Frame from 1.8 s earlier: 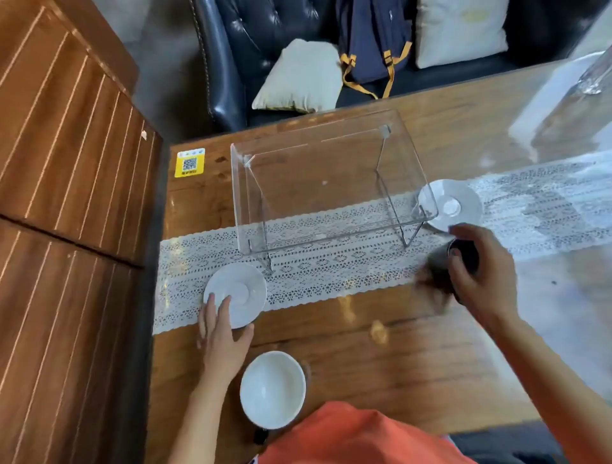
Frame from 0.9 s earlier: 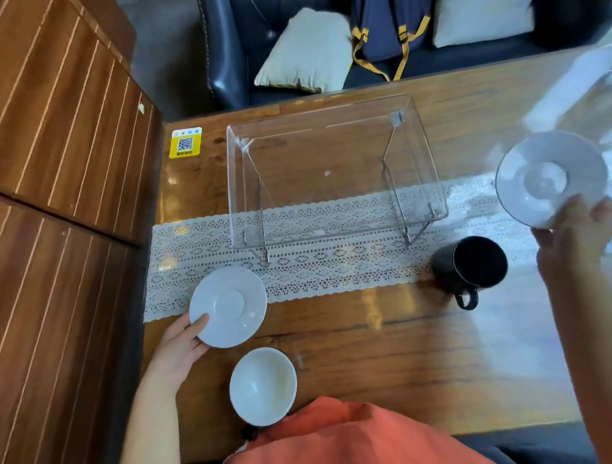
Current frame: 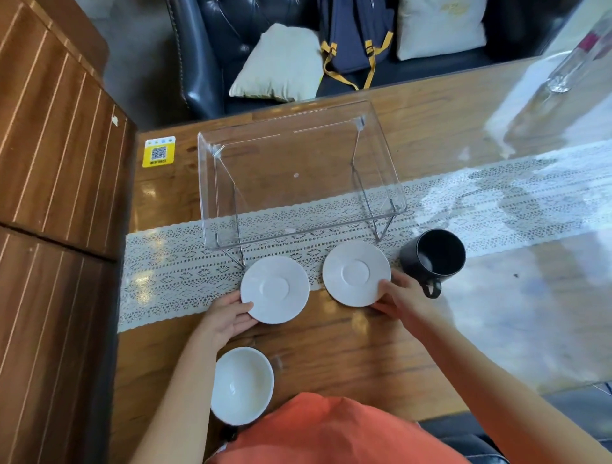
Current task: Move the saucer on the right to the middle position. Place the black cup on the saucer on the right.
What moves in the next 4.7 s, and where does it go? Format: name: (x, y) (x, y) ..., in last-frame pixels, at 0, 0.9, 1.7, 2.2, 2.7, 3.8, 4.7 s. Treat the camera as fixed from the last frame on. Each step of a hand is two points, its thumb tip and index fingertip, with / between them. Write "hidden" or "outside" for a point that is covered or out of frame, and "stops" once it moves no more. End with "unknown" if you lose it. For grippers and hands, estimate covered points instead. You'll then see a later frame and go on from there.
white saucer: (275, 289) (277, 301) stops
white saucer: (357, 273) (362, 289) (362, 295) stops
black mug: (433, 256) (433, 256) (429, 259) (424, 260) (384, 285) (367, 291) (368, 296)
white cup with black handle: (241, 386) (241, 386) (244, 385) (244, 386) (277, 304) stops
left hand: (253, 309)/(252, 293) (254, 317)/(255, 305) (257, 420)/(271, 342) (252, 428)/(270, 345) (295, 335)/(284, 266) (301, 320)/(276, 262) (300, 325)/(275, 261)
right hand: (379, 285)/(374, 270) (390, 297)/(388, 278) (439, 280)/(420, 231) (424, 280)/(417, 235) (388, 305)/(368, 257) (368, 314)/(349, 272) (366, 320)/(347, 273)

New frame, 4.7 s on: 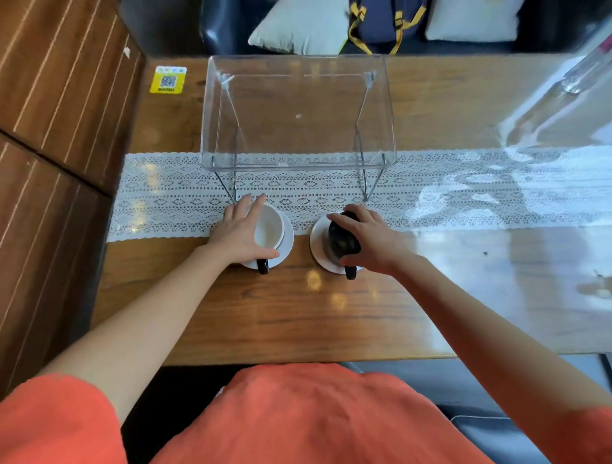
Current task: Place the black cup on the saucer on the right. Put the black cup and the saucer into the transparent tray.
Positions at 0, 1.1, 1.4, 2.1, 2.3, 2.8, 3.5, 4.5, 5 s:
white saucer: (340, 243) (344, 239) (350, 155) (344, 113) (343, 112) (348, 111) (349, 104) stops
black mug: (345, 238) (348, 228) (357, 146) (348, 97) (348, 98) (353, 98) (353, 87) stops
left hand: (278, 255)/(265, 193) (338, 225)/(332, 210) (340, 135)/(332, 120) (327, 69)/(318, 83) (319, 88)/(310, 85) (329, 135)/(319, 90) (328, 128)/(326, 90) stops
right hand: (340, 260)/(330, 216) (371, 219)/(365, 213) (393, 125)/(372, 126) (362, 98)/(365, 73) (361, 103)/(364, 69) (358, 128)/(375, 59) (347, 119)/(379, 60) (349, 116)/(374, 53) (353, 118)/(367, 58)

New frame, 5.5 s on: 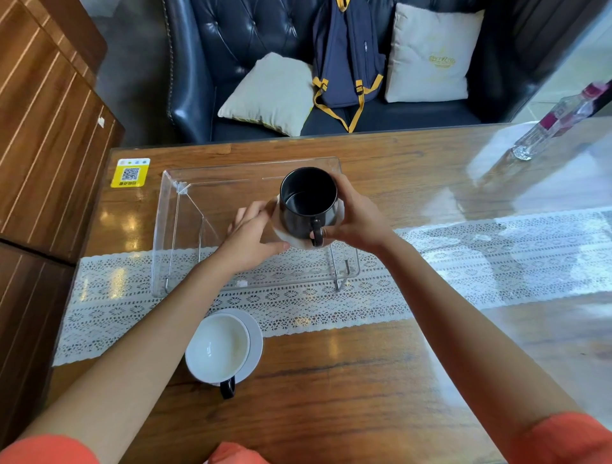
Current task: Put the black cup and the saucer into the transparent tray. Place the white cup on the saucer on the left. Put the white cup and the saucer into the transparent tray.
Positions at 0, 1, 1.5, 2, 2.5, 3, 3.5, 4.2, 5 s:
white saucer: (228, 346) (228, 346) (220, 363) (217, 369) (200, 259) (211, 225) (194, 220) (202, 217) (201, 219)
white cup with black handle: (217, 348) (217, 348) (219, 357) (212, 364) (199, 249) (207, 210) (190, 204) stops
left hand: (288, 241)/(281, 205) (181, 351)/(184, 339) (190, 353)/(193, 342) (162, 370)/(182, 342) (128, 240)/(163, 230) (158, 194)/(177, 200) (143, 211)/(139, 189) (176, 232)/(159, 202) (187, 255)/(157, 206)
right hand: (314, 237)/(320, 176) (269, 342)/(266, 335) (251, 354)/(249, 349) (248, 360)/(257, 349) (242, 247)/(238, 232) (237, 214)/(242, 205) (197, 229)/(221, 182) (199, 241)/(214, 173) (218, 262)/(234, 207)

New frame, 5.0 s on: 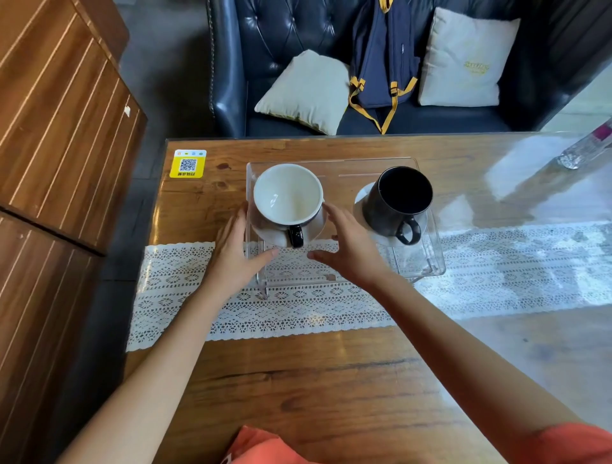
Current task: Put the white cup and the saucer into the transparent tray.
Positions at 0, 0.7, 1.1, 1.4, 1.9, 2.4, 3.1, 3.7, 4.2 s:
white saucer: (288, 212) (288, 201) stops
white saucer: (389, 210) (389, 210) (389, 210) (389, 210) (389, 210) (389, 210) (389, 203) (390, 193) (389, 192)
white cup with black handle: (288, 197) (287, 186) (288, 181) stops
left hand: (279, 248)/(250, 198) (276, 230)/(252, 200) (280, 228)/(249, 188) (278, 232)/(255, 191) (274, 228)/(250, 198) (378, 259)/(348, 209) (377, 229)/(352, 192) (375, 220)/(352, 184) (374, 220)/(350, 185)
right hand: (308, 256)/(322, 202) (302, 234)/(317, 194) (304, 228)/(319, 180) (292, 219)/(311, 166) (296, 220)/(314, 171) (426, 266)/(425, 246) (397, 235)/(414, 197) (398, 210)/(414, 164) (390, 209)/(405, 159)

